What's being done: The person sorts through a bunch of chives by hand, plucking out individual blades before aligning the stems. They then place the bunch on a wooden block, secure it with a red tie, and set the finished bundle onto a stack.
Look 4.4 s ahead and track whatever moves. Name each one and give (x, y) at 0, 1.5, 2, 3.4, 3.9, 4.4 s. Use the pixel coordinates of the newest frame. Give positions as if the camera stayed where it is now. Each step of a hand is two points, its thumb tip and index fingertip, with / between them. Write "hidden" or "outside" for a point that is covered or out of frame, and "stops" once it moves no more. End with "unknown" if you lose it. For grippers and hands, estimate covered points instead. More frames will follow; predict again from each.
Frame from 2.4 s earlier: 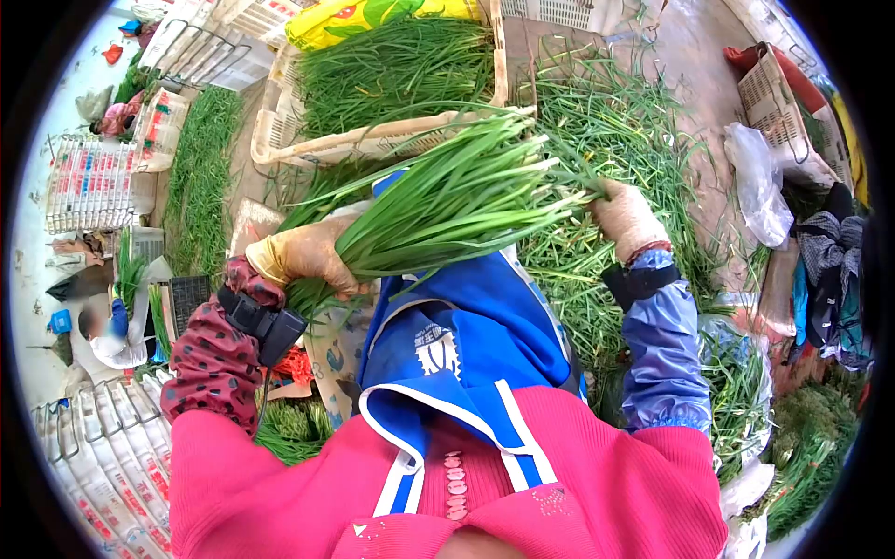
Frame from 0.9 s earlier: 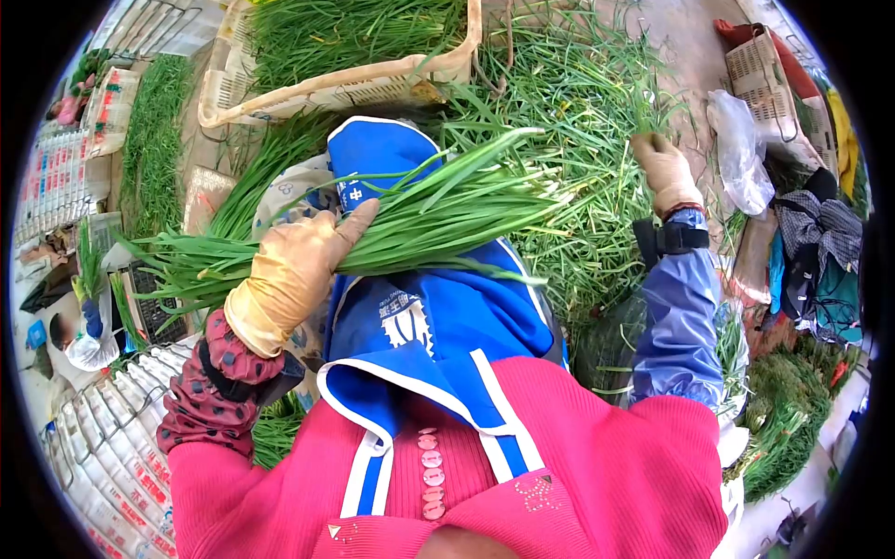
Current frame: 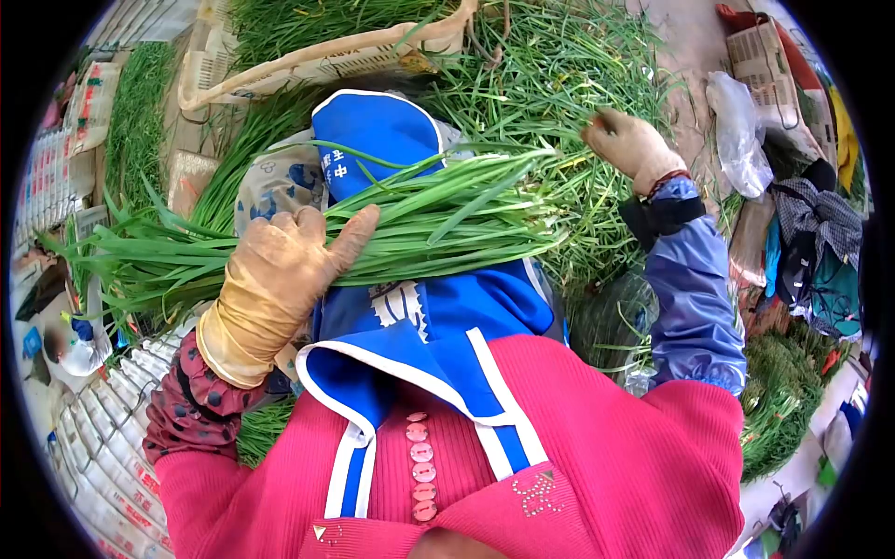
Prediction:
bunch of green chives: (366, 235) (374, 248) (378, 248) (346, 260) (372, 245) (382, 237)
left hand: (308, 244)/(374, 201) (309, 274)/(366, 225) (306, 269)/(364, 222) (307, 265)/(356, 222) (308, 263)/(354, 221) (302, 273)/(340, 222)
right hand: (583, 133)/(592, 128) (520, 174)/(529, 166) (533, 203)/(533, 186) (537, 135)/(525, 126) (480, 139)/(433, 115) (606, 102)/(604, 80)

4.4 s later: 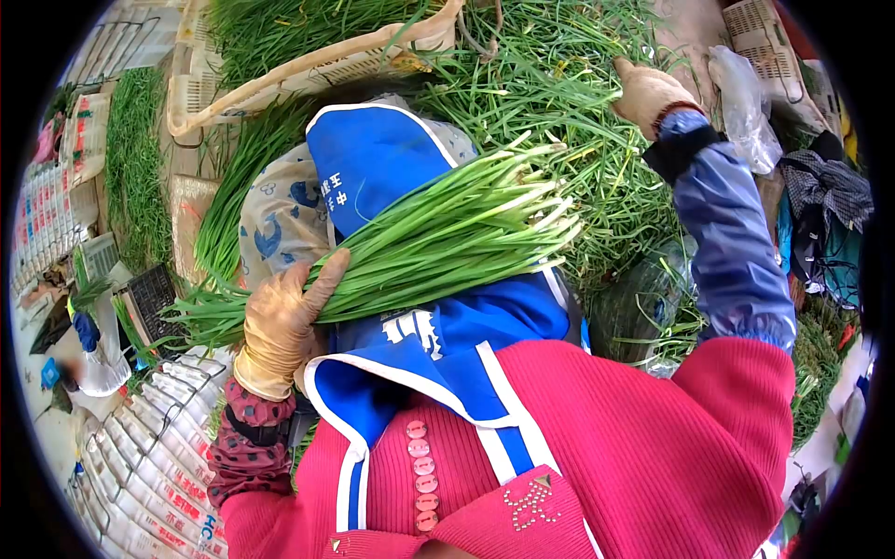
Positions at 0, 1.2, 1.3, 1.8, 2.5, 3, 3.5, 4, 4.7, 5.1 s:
bunch of green chives: (392, 257) (366, 222) (371, 222) (374, 223) (353, 220) (341, 219) (345, 218) (357, 205) (351, 221) (344, 227)
left hand: (312, 300)/(345, 248) (339, 330)/(341, 276) (342, 334)/(350, 282) (339, 336)/(352, 291) (330, 331)/(343, 277) (337, 321)/(337, 270) (341, 317)/(331, 258) (345, 313)/(338, 252) (333, 301)/(322, 247) (312, 282)/(320, 248)
right hand: (613, 90)/(609, 67) (504, 134)/(477, 99) (499, 118)/(471, 86) (523, 12)/outside (494, 75)/(477, 41) (449, 118)/(435, 92) (431, 168)/(452, 138) (409, 337)/(405, 327) (425, 212)/(427, 178) (416, 193)/(421, 165)

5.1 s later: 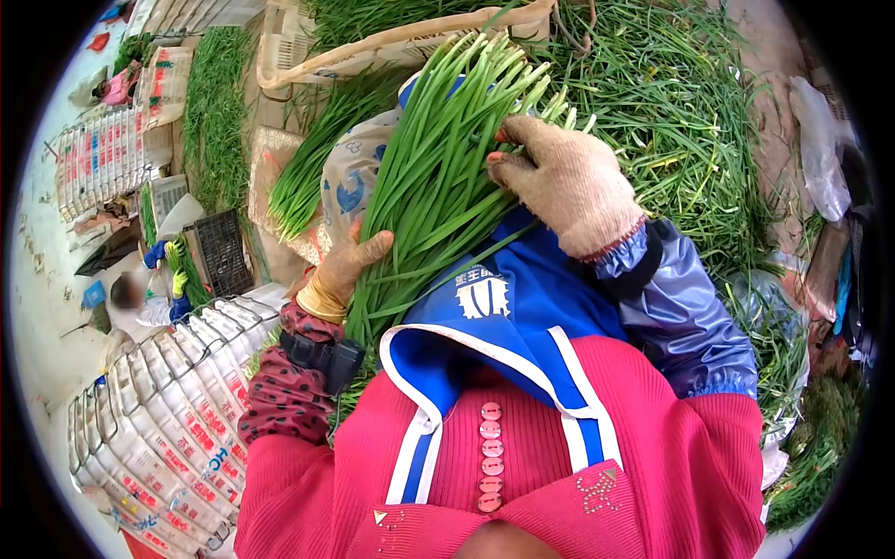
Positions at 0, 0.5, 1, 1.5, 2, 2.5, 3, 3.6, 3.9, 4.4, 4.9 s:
bunch of green chives: (427, 189) (421, 193) (438, 186) (473, 163) (477, 183) (506, 178) (548, 161) (566, 196) (560, 190) (540, 185) hidden
left hand: (387, 233)/(400, 206) (382, 229)/(391, 208) (376, 228)/(387, 158) (473, 169)/(420, 111) (451, 172)/(453, 156) (489, 215)/(460, 146) (557, 264)/(523, 105) (575, 245)/(576, 185) (570, 233)/(571, 169) (564, 233)/(549, 171) (446, 189)/(442, 146)
right hand: (503, 164)/(511, 140) (474, 215)/(468, 198) (626, 202)/(616, 172) (555, 85)/(566, 55) (612, 58)/(615, 43) (590, 156)/(544, 68) (591, 157)/(559, 19) (650, 96)/(638, 77) (651, 214)/(659, 161) (543, 142)/(535, 54) unknown

